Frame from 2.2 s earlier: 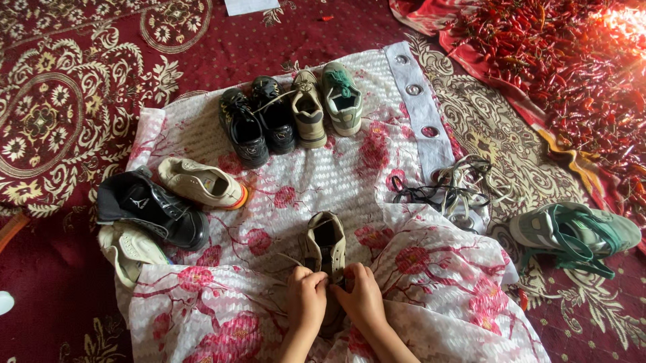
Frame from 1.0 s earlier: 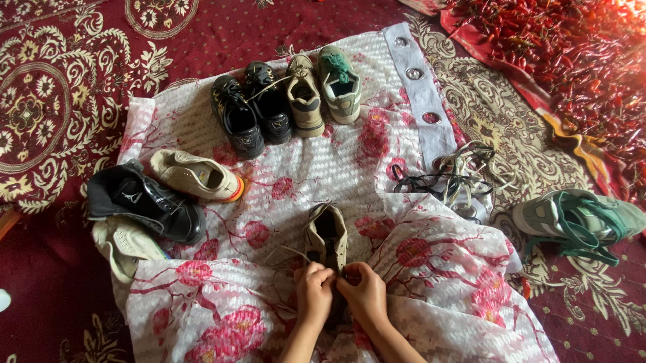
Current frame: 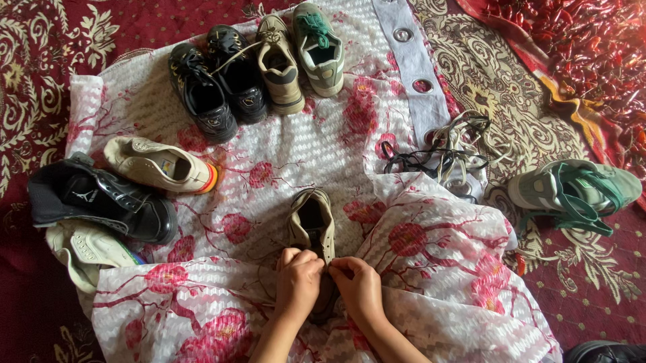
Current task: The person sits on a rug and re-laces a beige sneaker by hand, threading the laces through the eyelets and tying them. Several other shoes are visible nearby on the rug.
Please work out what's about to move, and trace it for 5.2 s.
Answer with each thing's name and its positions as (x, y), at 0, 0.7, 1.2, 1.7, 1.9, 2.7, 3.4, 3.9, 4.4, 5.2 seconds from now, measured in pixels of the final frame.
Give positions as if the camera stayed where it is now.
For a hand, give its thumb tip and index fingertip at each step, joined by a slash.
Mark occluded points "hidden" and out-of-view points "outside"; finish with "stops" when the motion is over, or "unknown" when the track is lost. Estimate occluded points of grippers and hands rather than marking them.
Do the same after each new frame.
beige sneaker: (315, 248) (314, 266) (314, 266) (317, 251) (311, 255) (311, 255) (311, 255) (311, 253) (317, 244) (315, 245)
beige shoelace: (326, 266) (326, 286) (318, 298) (320, 266) (308, 262) (296, 345) outside (304, 272) (309, 251) (301, 250)
left hand: (316, 268)/(321, 263) (288, 282)/(278, 271) (294, 275)/(289, 270) (297, 249)/(289, 250) (284, 254)/(286, 251) (217, 286)/(240, 269) (192, 329)/(215, 315) (296, 267)/(287, 268) (305, 254)/(297, 246) (297, 252)/(301, 251)
right hand: (333, 269)/(336, 263) (466, 229)/(458, 226) outside (350, 250)/(346, 256) (358, 244)/(350, 244) (429, 249)/(403, 244) (449, 306)/(421, 276) (335, 269)/(332, 259) (318, 254)/(317, 247) (310, 252)/(309, 246)

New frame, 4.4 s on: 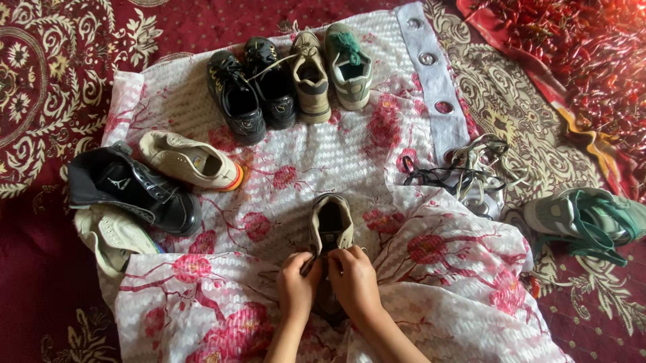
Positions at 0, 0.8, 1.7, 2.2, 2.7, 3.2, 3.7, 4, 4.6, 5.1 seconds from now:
beige sneaker: (330, 253) (328, 254) (326, 311) (326, 311) (326, 311) (318, 276) (324, 275) (323, 272) stops
beige shoelace: (323, 259) (314, 258) (325, 293) (334, 310) (320, 280) (322, 274) (281, 264) (332, 274) stops
left hand: (318, 262)/(310, 254) (309, 261)/(314, 259) (279, 293)/(287, 290) (298, 299)/(298, 302) (329, 313)/(327, 310) (323, 297)/(321, 295) (316, 277)/(313, 274) (320, 280)/(318, 274) (329, 278)/(327, 274) (329, 273)/(328, 269)
right hand: (332, 262)/(331, 255) (324, 260)/(323, 254) (359, 276)/(345, 269) outside (338, 272)/(326, 234) (340, 281)/(347, 268) (350, 262)/(345, 259) (347, 267)/(342, 265) (343, 279)/(343, 274) (344, 278)/(347, 272)

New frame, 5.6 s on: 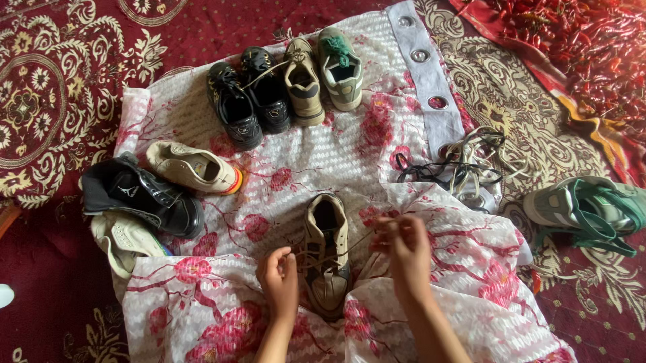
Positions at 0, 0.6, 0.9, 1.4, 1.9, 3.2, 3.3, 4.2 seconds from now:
beige sneaker: (327, 255) (327, 255) (327, 255) (327, 255) (334, 251) (330, 250) (328, 256) (326, 301)
beige shoelace: (333, 259) (371, 259) (352, 263) (329, 251) (320, 255) (308, 241) (306, 246) (295, 304)
left hand: (292, 255)/(290, 251) (301, 265)/(302, 264) (310, 253)/(308, 271) (292, 225)/(296, 239) (310, 248)/(301, 256) (274, 241)/(273, 242) (280, 250)/(280, 248) (267, 311)/(268, 289)
right hand: (391, 225)/(391, 221) outside (496, 223)/(504, 220) (352, 243)/(350, 237) (333, 246)/(333, 242) (335, 238)/(334, 223) (320, 255)/(317, 236) (298, 300)/(288, 283)

